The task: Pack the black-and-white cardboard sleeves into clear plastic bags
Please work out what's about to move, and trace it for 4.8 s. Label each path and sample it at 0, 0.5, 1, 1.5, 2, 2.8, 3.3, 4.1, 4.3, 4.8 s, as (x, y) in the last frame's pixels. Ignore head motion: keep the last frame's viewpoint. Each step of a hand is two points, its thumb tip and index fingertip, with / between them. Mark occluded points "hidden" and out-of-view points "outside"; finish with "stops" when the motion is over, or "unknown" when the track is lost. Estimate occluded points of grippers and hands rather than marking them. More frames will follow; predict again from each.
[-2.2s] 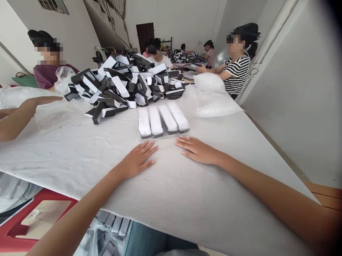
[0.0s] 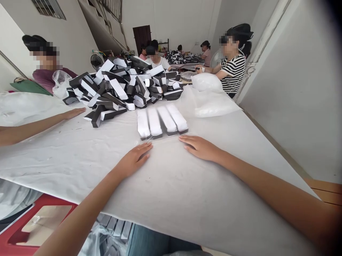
clear bag filled with sleeves: (162, 122) (162, 123) (163, 125) (161, 124) (160, 127) (126, 148) hidden hidden hidden hidden
stack of clear plastic bags: (213, 104) (213, 104) (213, 104) (213, 104) (213, 104) (213, 104) (213, 104) (188, 110) (180, 113) (179, 114)
left hand: (150, 155)/(153, 145) (138, 148)/(140, 149) (137, 149)/(136, 150) (142, 154)/(153, 149) (138, 155)/(145, 149) (88, 166)/(86, 154) unknown
right hand: (185, 147)/(178, 139) (194, 137)/(192, 139) (194, 137)/(192, 136) (180, 148)/(171, 141) (182, 148)/(175, 144) (199, 130)/(196, 136) (193, 137)/(188, 136) (199, 122)/(195, 122) (193, 121)/(188, 123) (181, 128)/(178, 125)

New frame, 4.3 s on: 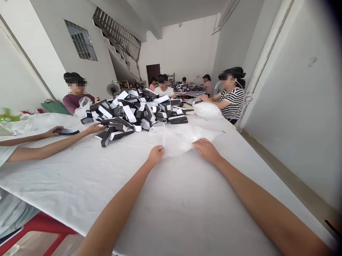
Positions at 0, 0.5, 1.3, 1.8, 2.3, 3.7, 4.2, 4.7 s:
stack of clear plastic bags: (183, 139) (181, 140) (210, 134) (206, 131) stops
single clear plastic bag: hidden hidden (153, 154) (155, 158) (156, 171) (173, 207) (169, 209) (170, 180)
left hand: (164, 151)/(168, 149) (173, 151)/(174, 151) (126, 144)/(128, 145) (130, 146)/(134, 142) (139, 148)/(137, 142) (137, 148)/(139, 154) (134, 148)/(137, 150) (143, 152)/(141, 149)
right hand: (195, 146)/(191, 148) (183, 152)/(181, 149) (199, 142)/(196, 137) (173, 158)/(172, 162) (166, 168)/(163, 173) (181, 148)/(182, 145) (173, 159)/(174, 159) (181, 148)/(185, 146)

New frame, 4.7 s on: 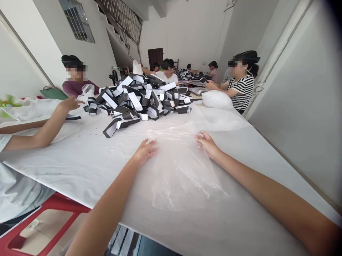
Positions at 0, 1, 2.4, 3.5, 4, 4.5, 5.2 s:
single clear plastic bag: (181, 167) (172, 144) (163, 131) (146, 130) stops
black-and-white cardboard sleeve: hidden hidden (177, 107) (134, 143) stops
black-and-white cardboard sleeve: hidden hidden hidden (147, 89) (116, 113) stops
black-and-white cardboard sleeve: hidden hidden hidden hidden hidden (183, 106) (141, 130)
left hand: (154, 139)/(150, 137) (146, 144)/(134, 133) (165, 156)/(172, 149) stops
right hand: (193, 136)/(197, 134) (193, 140)/(198, 126) (175, 112)/(176, 105) (175, 104)/(179, 96) unknown

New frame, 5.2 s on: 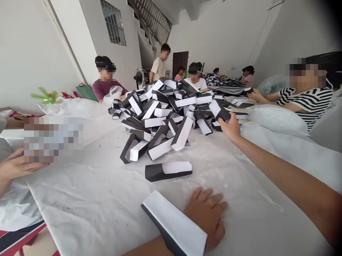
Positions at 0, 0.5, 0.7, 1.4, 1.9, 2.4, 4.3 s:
black-and-white cardboard sleeve: (174, 223) (174, 223) (174, 223) (174, 223) (174, 223) (166, 223) (206, 207)
black-and-white cardboard sleeve: (220, 112) (197, 161) stops
black-and-white cardboard sleeve: hidden (184, 123) (184, 115) (231, 189) (223, 194) (199, 170) (223, 247)
left hand: (226, 223)/(232, 205) (225, 225)/(230, 205) (226, 223)/(230, 206) (230, 213)/(217, 182) (239, 225)/(228, 193) (216, 214)/(210, 187) (213, 200)/(218, 228)
right hand: (220, 120)/(226, 114) (186, 125)/(186, 121) (189, 122)/(189, 114) (266, 210)/(250, 195) (251, 222)/(233, 203) outside/(198, 229) outside/(258, 229)

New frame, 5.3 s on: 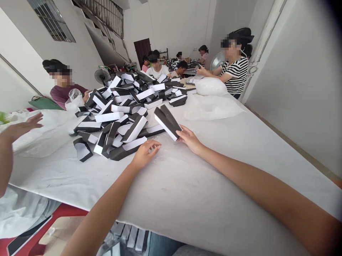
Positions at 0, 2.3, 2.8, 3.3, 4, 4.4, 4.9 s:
single clear plastic bag: (174, 144) (178, 137) (181, 137) (177, 136) (180, 148) stops
black-and-white cardboard sleeve: (128, 149) (128, 149) (128, 149) (128, 149) (121, 154) (123, 153) (145, 142)
black-and-white cardboard sleeve: (166, 125) hidden (178, 116) (172, 117) stops
black-and-white cardboard sleeve: (153, 131) (153, 131) (153, 131) (153, 131) (166, 134) (163, 136) (178, 126)
black-and-white cardboard sleeve: (170, 119) hidden (179, 120) (173, 122) stops
left hand: (161, 148)/(162, 146) (169, 159)/(171, 142) (160, 161)/(174, 152) (163, 164)/(175, 148) (149, 146)/(152, 139) (145, 150)/(147, 149) (162, 151)/(167, 150)

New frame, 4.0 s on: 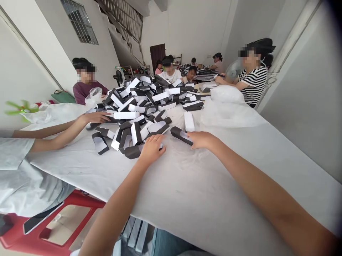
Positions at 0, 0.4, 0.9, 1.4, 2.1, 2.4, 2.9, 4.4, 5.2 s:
black-and-white cardboard sleeve: (139, 151) (139, 150) (163, 142) (174, 150) (173, 150) (173, 150) (176, 150) (173, 149) (175, 152)
black-and-white cardboard sleeve: (182, 136) (180, 137) (202, 129) (208, 127) (195, 139) (193, 140) (198, 135) (176, 142) (179, 146)
left hand: (165, 146)/(168, 139) (160, 149)/(162, 149) (179, 152)/(183, 152) (168, 152)/(164, 131) (168, 153)/(170, 140) (168, 152)/(171, 140) (168, 152)/(170, 141) (169, 152)/(165, 145) (167, 152)/(163, 132)
right hand: (192, 148)/(187, 141) (195, 146)/(194, 146) (209, 128)/(208, 126) (205, 107)/(194, 109) (185, 128)/(182, 120) (185, 129)/(178, 121) (196, 124)/(188, 119) (191, 155)/(184, 144) (195, 156)/(187, 148)

